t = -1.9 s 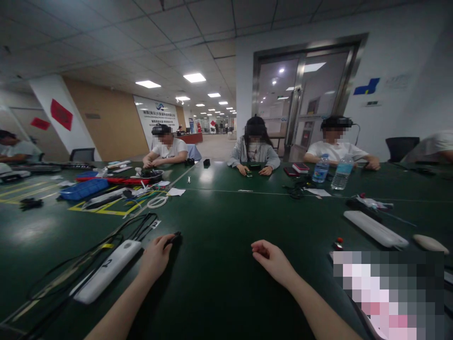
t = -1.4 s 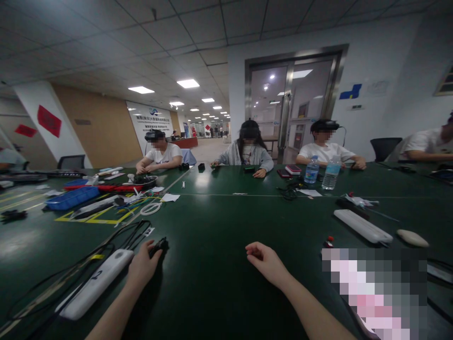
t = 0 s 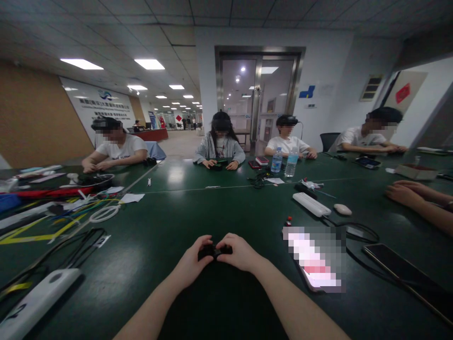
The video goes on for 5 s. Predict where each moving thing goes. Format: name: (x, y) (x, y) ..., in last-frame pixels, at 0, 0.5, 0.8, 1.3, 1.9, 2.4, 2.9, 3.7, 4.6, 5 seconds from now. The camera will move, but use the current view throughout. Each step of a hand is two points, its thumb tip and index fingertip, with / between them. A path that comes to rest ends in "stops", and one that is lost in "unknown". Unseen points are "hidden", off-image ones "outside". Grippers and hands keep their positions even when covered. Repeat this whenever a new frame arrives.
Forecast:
small black device: (212, 251) (214, 247) (211, 250) (212, 249) (211, 249) (211, 248) (212, 250) (212, 247) (119, 261) (124, 258)
tiny silver metal piece: hidden hidden (232, 224) (235, 221) (235, 222) (233, 224) (222, 234) hidden hidden hidden
left hand: (210, 258)/(211, 238) (209, 258)/(210, 237) (209, 257)/(210, 237) (209, 258)/(211, 238) (208, 256)/(211, 239) (208, 252)/(209, 255) (209, 257)/(213, 241) (215, 250)/(217, 246) (118, 261)/(120, 256) (127, 257)/(126, 254)
right hand: (219, 259)/(216, 251) (224, 238)/(223, 233) (235, 225)/(234, 220) (237, 222)/(235, 219) (238, 221)/(235, 219) (236, 222)/(233, 221) (225, 236)/(222, 229) (217, 249)/(215, 243) (228, 236)/(225, 231) (227, 236)/(224, 231)

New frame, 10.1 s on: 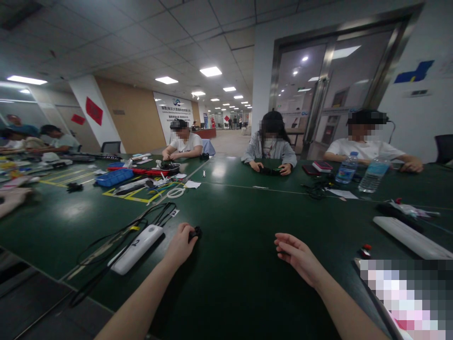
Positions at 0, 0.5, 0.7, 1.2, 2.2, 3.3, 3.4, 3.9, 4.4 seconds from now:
small black device: (195, 233) (193, 232) (190, 230) (183, 231) (196, 231) (270, 254) (269, 254) stops
left hand: (196, 237)/(195, 233) (193, 234)/(192, 233) (190, 232)/(187, 232) (182, 233)/(180, 227) (195, 236)/(194, 223) (265, 262)/(267, 242) stops
right hand: (280, 242)/(277, 236) (282, 243)/(277, 236) (281, 243)/(277, 236) (282, 243)/(277, 236) (281, 242)/(276, 236) (277, 265)/(272, 254) (276, 265)/(271, 256) (274, 259)/(273, 253) (297, 230)/(295, 230)

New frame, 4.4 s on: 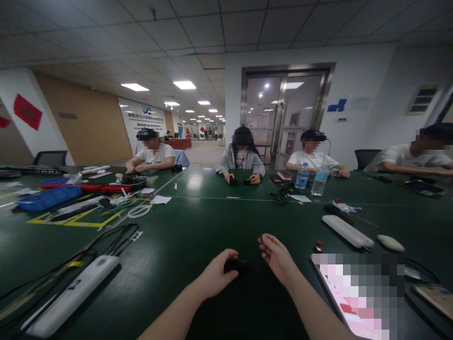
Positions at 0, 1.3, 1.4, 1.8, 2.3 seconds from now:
tiny silver metal piece: (260, 240) (249, 248) (245, 254) hidden hidden
left hand: (236, 274)/(239, 255) (232, 274)/(238, 256) (232, 274)/(238, 256) (237, 265)/(239, 259) (238, 265)/(240, 262)
right hand: (263, 237)/(262, 237) (252, 246)/(250, 242) (248, 252)/(246, 248) (240, 263)/(237, 257) (242, 263)/(236, 257)

